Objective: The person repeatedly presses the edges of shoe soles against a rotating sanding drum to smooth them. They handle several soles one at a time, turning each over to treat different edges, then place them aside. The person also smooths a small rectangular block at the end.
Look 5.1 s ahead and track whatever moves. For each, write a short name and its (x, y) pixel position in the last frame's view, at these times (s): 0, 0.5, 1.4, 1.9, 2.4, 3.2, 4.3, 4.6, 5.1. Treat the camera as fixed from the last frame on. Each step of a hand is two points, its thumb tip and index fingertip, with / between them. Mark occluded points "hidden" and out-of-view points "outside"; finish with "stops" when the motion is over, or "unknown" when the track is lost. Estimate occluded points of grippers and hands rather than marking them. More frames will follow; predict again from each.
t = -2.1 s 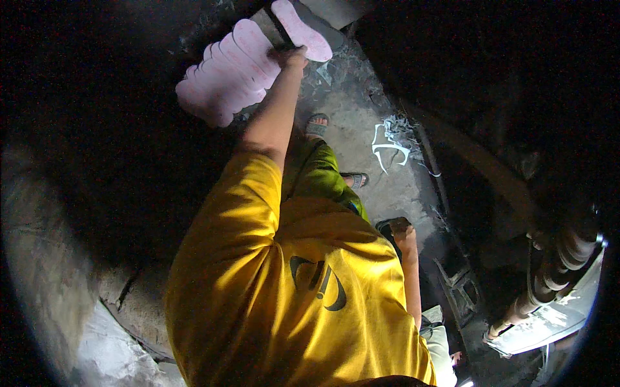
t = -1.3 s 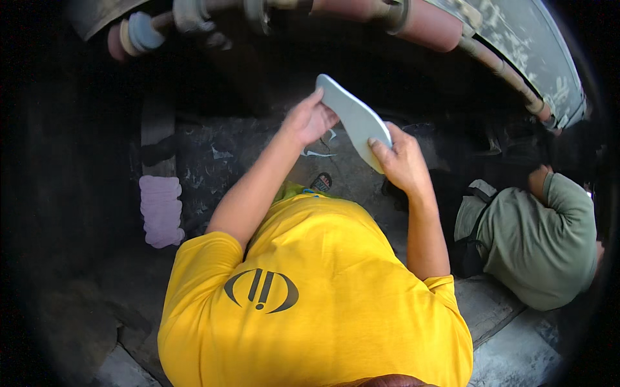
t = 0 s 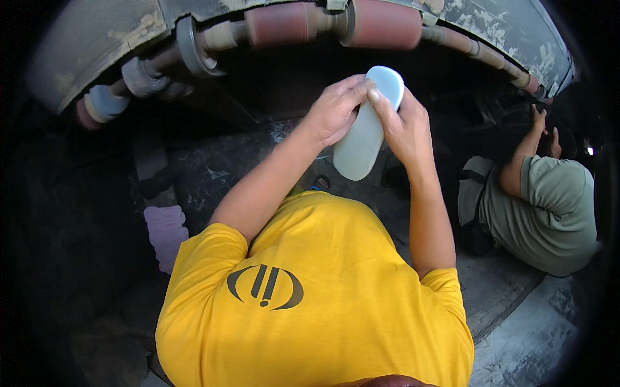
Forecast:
pink and pale blue insole: (368, 124) (341, 107) (388, 116) (353, 139) (340, 129) (346, 129) (414, 123) (364, 131) (351, 81)
left hand: (375, 90)/(379, 84) (312, 135)/(322, 126) (339, 62)/(351, 55) (364, 95)/(369, 82) (338, 178)/(349, 167) (337, 181)/(347, 166) (345, 72)/(359, 65) (324, 92)/(339, 82) (298, 54)/(304, 45)
right hand: (375, 98)/(381, 98) (355, 64)/(362, 70) (409, 160)/(413, 151) (362, 130)/(371, 128) (350, 74)/(360, 82) (357, 82)/(361, 83) (431, 172)/(431, 156) (400, 185)/(407, 141) (373, 86)/(372, 80)

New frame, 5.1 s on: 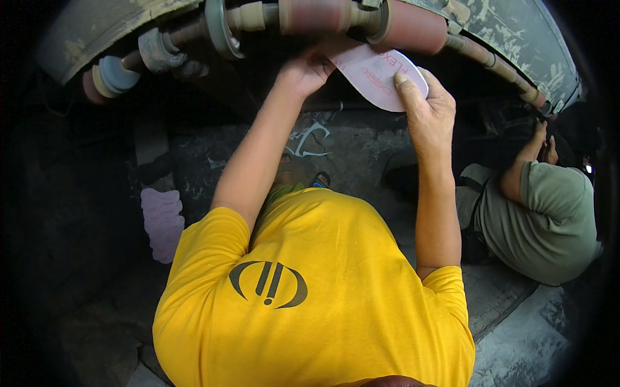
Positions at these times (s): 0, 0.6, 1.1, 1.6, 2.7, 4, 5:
pink and pale blue insole: (373, 73) (392, 110) (359, 107) (353, 61) (355, 122) (351, 69) (401, 71)
left hand: (317, 44)/(323, 36) (388, 65)/(398, 61) (349, 144)/(360, 133) (303, 62)/(311, 53) (356, 116)/(365, 113) (299, 61)/(308, 52) (346, 35)/(352, 28)
right hand: (401, 78)/(397, 73) (400, 172)/(401, 171) (372, 54)/(372, 63) (387, 63)/(384, 62) (373, 72)/(373, 78) (383, 69)/(382, 69) (419, 89)/(420, 79)

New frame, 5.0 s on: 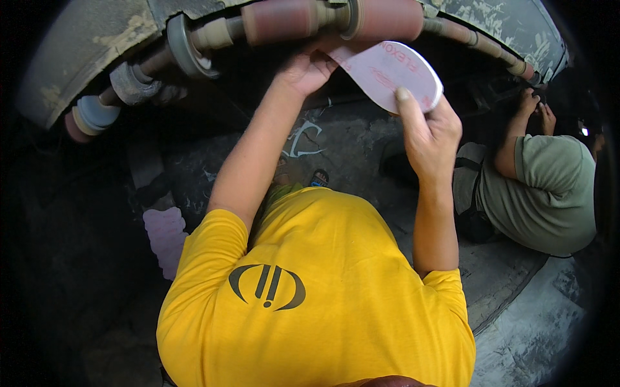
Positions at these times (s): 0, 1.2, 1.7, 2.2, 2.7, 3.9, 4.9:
pink and pale blue insole: (383, 73) (337, 128) (352, 101) (365, 76) (350, 97) (299, 136) (161, 213)
left hand: (321, 39)/(328, 30) (342, 201)/(360, 192) (381, 190)/(349, 140) (379, 131)/(360, 72) (376, 140)/(345, 90) (297, 231)/(304, 216) (140, 237)/(144, 238)
right hand: (403, 94)/(403, 81) (392, 110)/(361, 118) (377, 161)/(376, 140) (383, 105)/(383, 93) (355, 74)/(360, 76) (311, 189)/(306, 191) (232, 233)/(234, 231)

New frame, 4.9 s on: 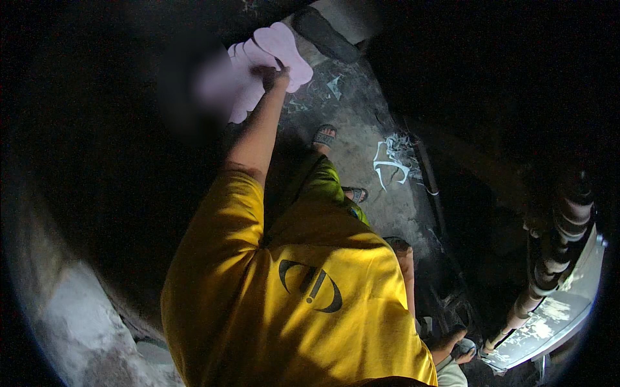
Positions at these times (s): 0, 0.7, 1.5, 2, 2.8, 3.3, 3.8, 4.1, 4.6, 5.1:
thick black rubber sole: (325, 35) (319, 24) (330, 40) (391, 225) (469, 283) (475, 289) (480, 284) (473, 290) (466, 295) (466, 282)
left hand: (295, 67)/(290, 70) (353, 26)/(325, 24) (362, 56)/(340, 49) (433, 264)/(427, 265) (506, 325)/(504, 326) (510, 328)/(508, 333) (512, 323)/(510, 328) (507, 329)/(505, 333) (496, 351)/(496, 343) (487, 352)/(495, 331)
right hand: (393, 248)/(391, 245) (386, 217)/(386, 216) (393, 215)/(397, 214) (431, 292)/(453, 273) (493, 353)/(495, 332) (498, 360)/(499, 341) (501, 355)/(502, 337) (492, 361)/(494, 342) (471, 369)/(485, 345) (494, 349)/(494, 333)

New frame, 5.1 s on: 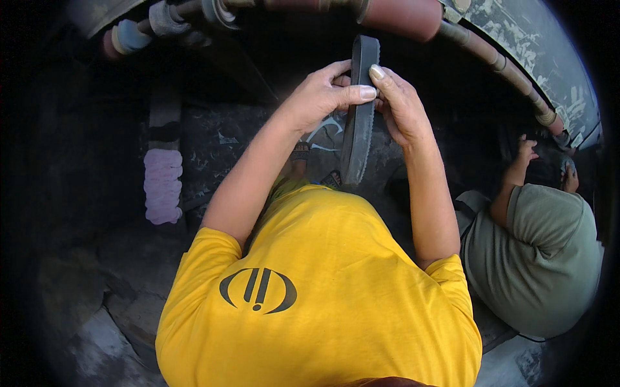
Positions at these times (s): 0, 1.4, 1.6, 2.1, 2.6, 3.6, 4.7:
thick black rubber sole: (360, 109) (383, 80) (390, 66) (375, 66) (380, 42) (375, 56) (386, 77)
left hand: (374, 96)/(357, 68) (392, 94)/(374, 47) (389, 94)/(376, 40) (363, 65)/(371, 68) (365, 40)/(375, 45) (351, 24)/(366, 29) (355, 31)/(376, 37)
right hand: (376, 71)/(363, 72) (387, 70)/(385, 48) (390, 76)/(392, 45) (372, 68)/(380, 63) (366, 39)/(385, 47) (372, 63)/(384, 57) (382, 105)/(403, 84)

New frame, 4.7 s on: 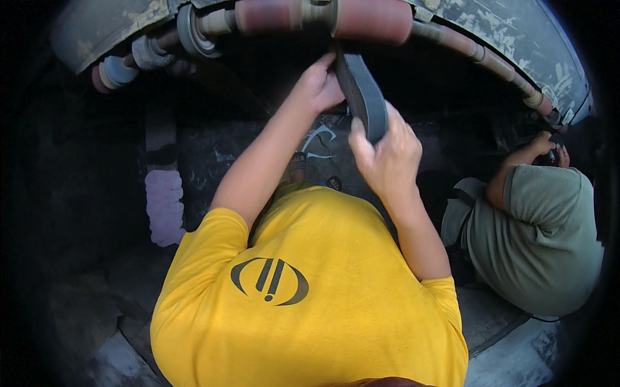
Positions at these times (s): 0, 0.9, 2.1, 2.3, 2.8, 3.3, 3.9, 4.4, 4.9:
thick black rubber sole: (362, 93) (354, 88) (349, 86) (352, 111) (343, 86) (344, 74) (346, 113) (347, 111) (344, 97)
left hand: (330, 49)/(351, 52) (327, 41)/(349, 47) (326, 36)/(342, 38) (328, 52)/(348, 56) (326, 37)/(341, 39) (318, 18)/(335, 17) (324, 58)/(345, 61) (329, 52)/(348, 54) (324, 40)/(342, 43)
right hand: (359, 125)/(376, 102) (345, 119)/(363, 100) (336, 116)/(357, 94) (337, 164)/(362, 132) (347, 82)/(340, 78) (342, 48)/(331, 57) (339, 107)/(342, 96) (340, 117)/(348, 96) (335, 81)/(340, 69)

